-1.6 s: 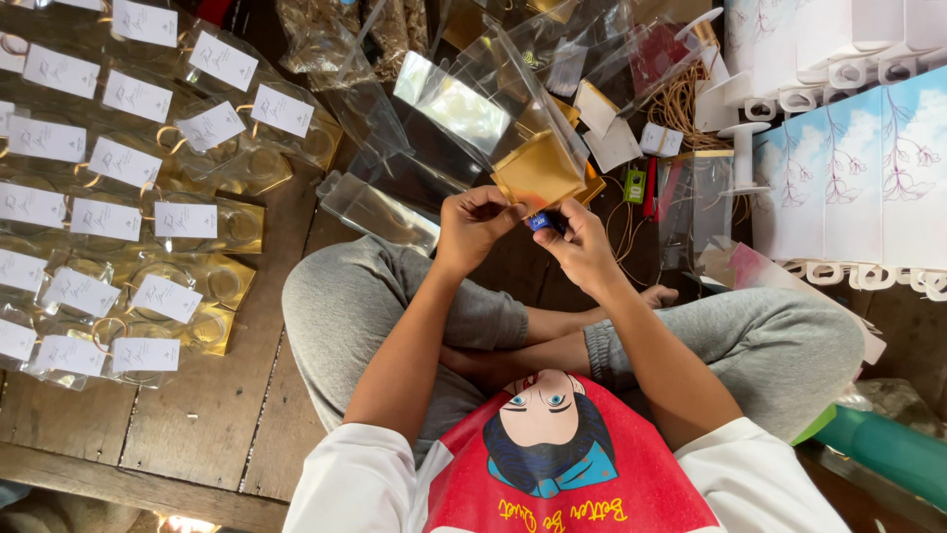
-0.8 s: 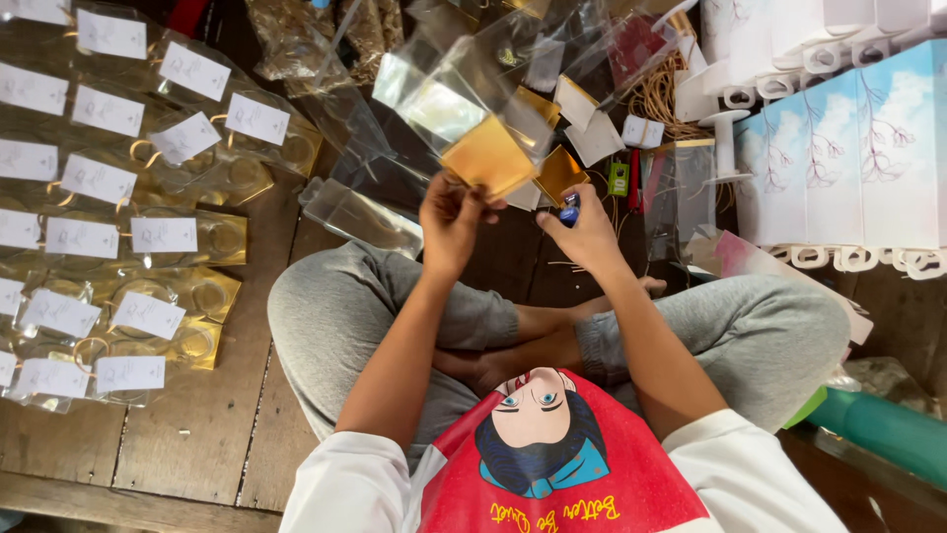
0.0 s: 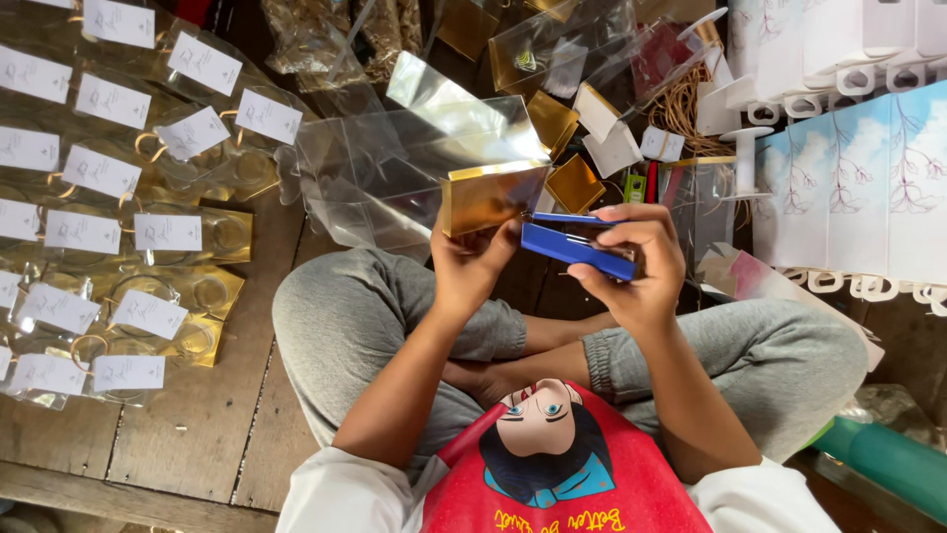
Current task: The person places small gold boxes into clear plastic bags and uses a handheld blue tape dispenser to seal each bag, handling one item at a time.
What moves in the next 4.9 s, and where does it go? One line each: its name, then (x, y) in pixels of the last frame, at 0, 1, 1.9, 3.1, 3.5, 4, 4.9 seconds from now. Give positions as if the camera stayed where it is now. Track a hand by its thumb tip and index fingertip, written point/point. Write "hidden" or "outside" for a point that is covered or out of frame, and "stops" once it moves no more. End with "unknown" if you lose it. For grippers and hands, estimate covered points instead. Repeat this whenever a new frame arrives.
clear plastic box with gold base: (422, 178) (390, 220) (456, 172) (422, 180) (448, 192) (473, 190) (472, 172)
blue stapler: (577, 246) (573, 267) (582, 277) (627, 246) (573, 254) (574, 236) (624, 226)
left hand: (516, 222)/(493, 203) (533, 240)/(522, 230) (535, 246)/(530, 243) (513, 203)/(504, 206) (538, 221)/(528, 215) (548, 222)/(544, 214) (536, 218)/(531, 214)
right hand: (568, 266)/(605, 234) (572, 280)/(580, 222) (574, 295)/(576, 242) (574, 246)/(608, 228) (541, 233)/(569, 232) (562, 228)/(582, 220) (655, 199)/(614, 181)

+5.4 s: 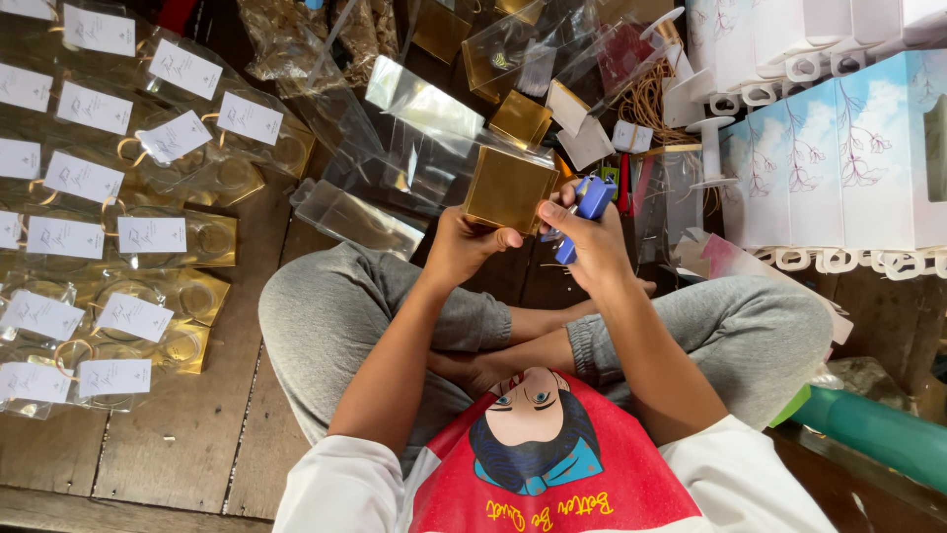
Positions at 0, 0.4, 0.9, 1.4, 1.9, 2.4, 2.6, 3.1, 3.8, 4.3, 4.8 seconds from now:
clear plastic box with gold base: (481, 155) (494, 137) (494, 133) (503, 132) (500, 133) (498, 129) stops
left hand: (531, 233)/(516, 227) (481, 212)/(468, 203) (510, 212)/(494, 206) (499, 203)/(491, 196) (497, 202)/(494, 203) (503, 212)/(496, 207) (505, 212)/(501, 206) (511, 210)/(504, 209) stops
right hand: (541, 209)/(565, 204) (542, 208)/(564, 207) (549, 201)/(575, 206) (539, 203)/(560, 214) (537, 201)/(557, 212) (535, 210)/(556, 221) (535, 209)/(557, 220) (531, 209)/(554, 221) (535, 207)/(559, 219) (536, 203)/(560, 211) (524, 213)/(556, 211)

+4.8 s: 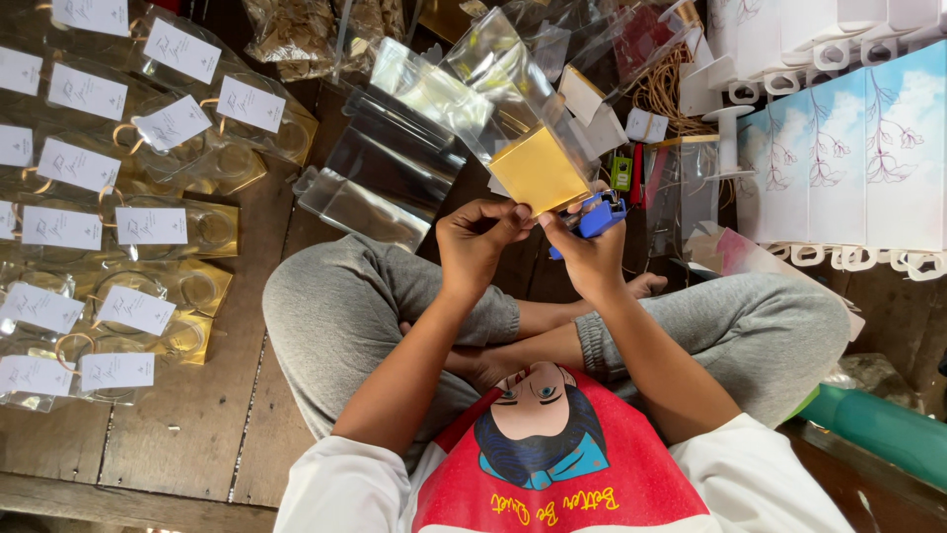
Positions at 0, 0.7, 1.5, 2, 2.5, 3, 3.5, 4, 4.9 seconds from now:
clear plastic box with gold base: (515, 118) (464, 103) (478, 106) (472, 111) (494, 118) (488, 107) (533, 106) (512, 139) (540, 203)
blue stapler: (596, 221) (615, 195) (533, 233) (539, 225) (541, 222) (536, 217) (589, 219) (636, 193) (650, 253)
left hand: (525, 208)/(517, 211) (493, 185)/(490, 188) (505, 193)/(500, 193) (515, 199)/(505, 199) (519, 204)/(510, 202) (507, 195)/(502, 197) (529, 209)/(493, 174) (506, 203)/(466, 145) (490, 207)/(509, 178)
right hand: (537, 211)/(571, 210) (629, 196)/(623, 172) (527, 244)/(530, 189) (509, 238)/(530, 197) (521, 238)/(547, 212) (525, 225)/(525, 204) (565, 188)/(579, 176) (600, 183)/(620, 162) (623, 261)/(606, 241)

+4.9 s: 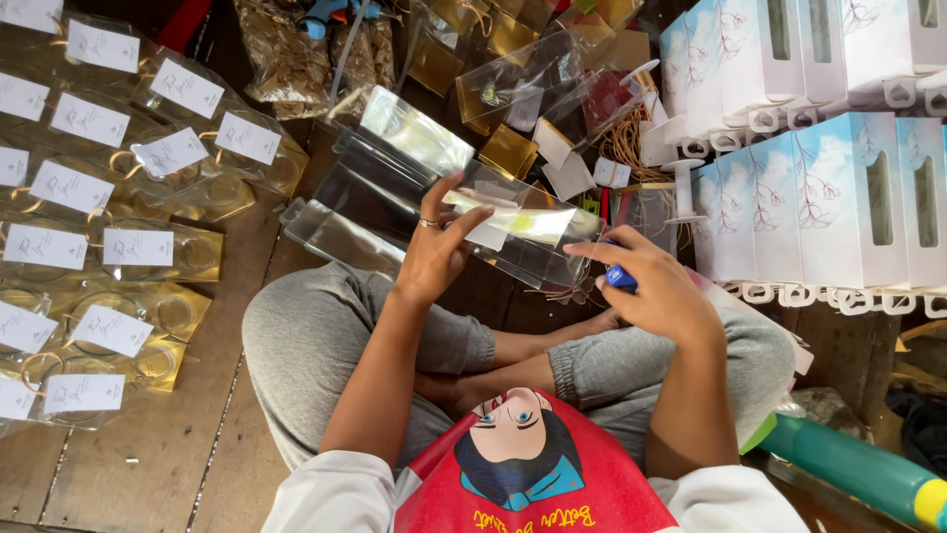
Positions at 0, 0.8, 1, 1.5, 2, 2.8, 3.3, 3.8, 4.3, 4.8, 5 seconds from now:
clear plastic box with gold base: (518, 230) (536, 251) (527, 249) (527, 255) (528, 262) (533, 269) (522, 266) (463, 156) (485, 160) (508, 145) (498, 154)
blue stapler: (617, 277) (535, 280) (518, 286) (511, 290) (504, 293) (504, 288) (505, 287) (605, 233) (515, 289) (532, 271) (527, 274)
left hand: (471, 233)/(490, 207) (500, 287)/(461, 172) (442, 209)/(459, 165) (472, 224)/(472, 172) (485, 233)/(483, 175) (506, 269)/(495, 185) (491, 266)/(480, 179) (387, 189)/(388, 169) (455, 226)/(447, 201) (515, 236)/(510, 233) (505, 237)/(504, 242)
right hand: (593, 284)/(577, 265) (520, 272)/(514, 254) (507, 259)/(481, 241) (505, 262)/(473, 234) (502, 264)/(472, 237) (473, 259)/(490, 203) (485, 284)/(478, 257) (562, 227)/(567, 218) (502, 238)/(504, 239) (538, 224)/(542, 227) (530, 227)/(532, 227)

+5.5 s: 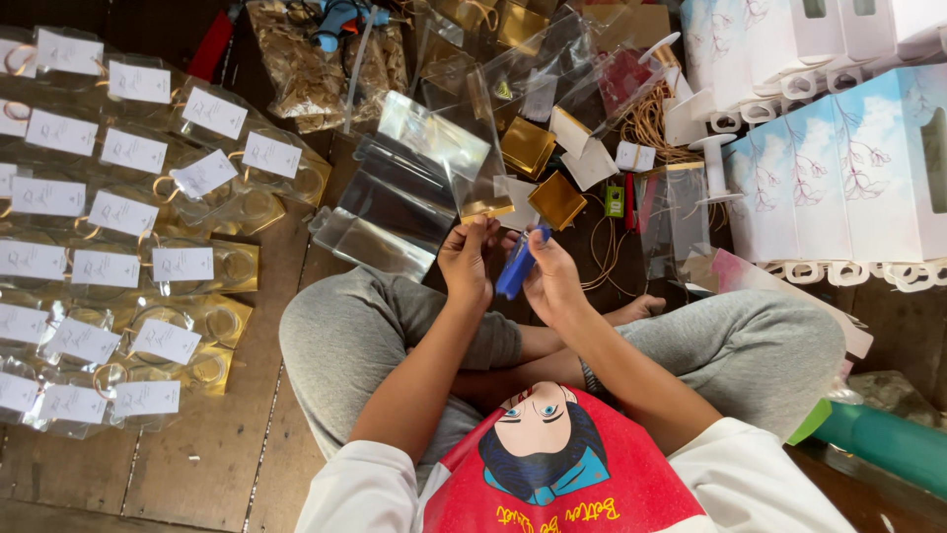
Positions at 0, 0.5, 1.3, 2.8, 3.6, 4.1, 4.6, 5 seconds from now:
clear plastic box with gold base: (468, 151) (478, 143) (503, 144) (511, 143) (512, 138) (464, 161) (470, 166) (470, 166)
blue stapler: (519, 262) (521, 253) (534, 246) (510, 257) (535, 245) (527, 262) (518, 257) (455, 263)
left hand: (481, 216)/(475, 231) (487, 217)/(485, 232) (509, 224)/(503, 233) (484, 217)/(484, 227) (492, 224)/(498, 226) (448, 216)/(466, 228) (473, 231)/(508, 250) (407, 210)/(449, 221)
right hand: (535, 234)/(526, 227) (528, 231)/(513, 221) (538, 227)/(532, 216) (512, 251)/(505, 229) (541, 228)/(535, 213) (541, 231)/(533, 233) (509, 259)/(524, 245) (512, 294)/(518, 283)

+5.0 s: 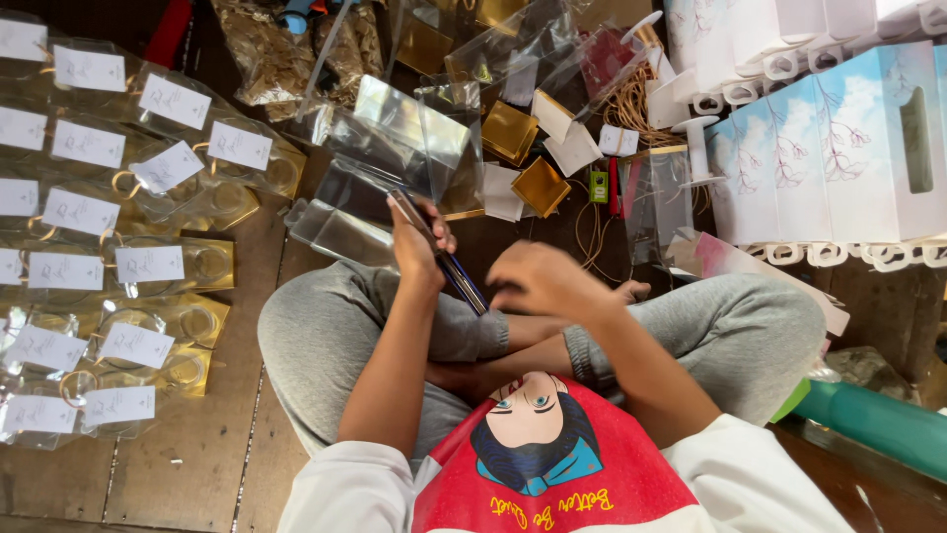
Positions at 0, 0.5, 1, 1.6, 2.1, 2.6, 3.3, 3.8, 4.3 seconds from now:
blue stapler: (441, 255) (463, 266) (468, 266) (490, 286) (489, 287) (487, 266) (491, 254) (490, 237) (478, 202)
left hand: (390, 201)/(434, 211) (447, 200)/(479, 229) (457, 201)/(485, 230) (497, 216)/(511, 247) (500, 218)/(511, 246) (473, 217)/(497, 231) (477, 213)/(500, 232) (475, 211)/(504, 232) (440, 209)/(498, 218)
right hand: (500, 286)/(506, 274) (583, 185)/(587, 180) (575, 163)/(578, 166) (511, 198)/(512, 200) (502, 209)/(504, 207) (495, 298)/(482, 286) (493, 289)/(488, 266) (486, 231)/(495, 202) (473, 178)/(473, 184)

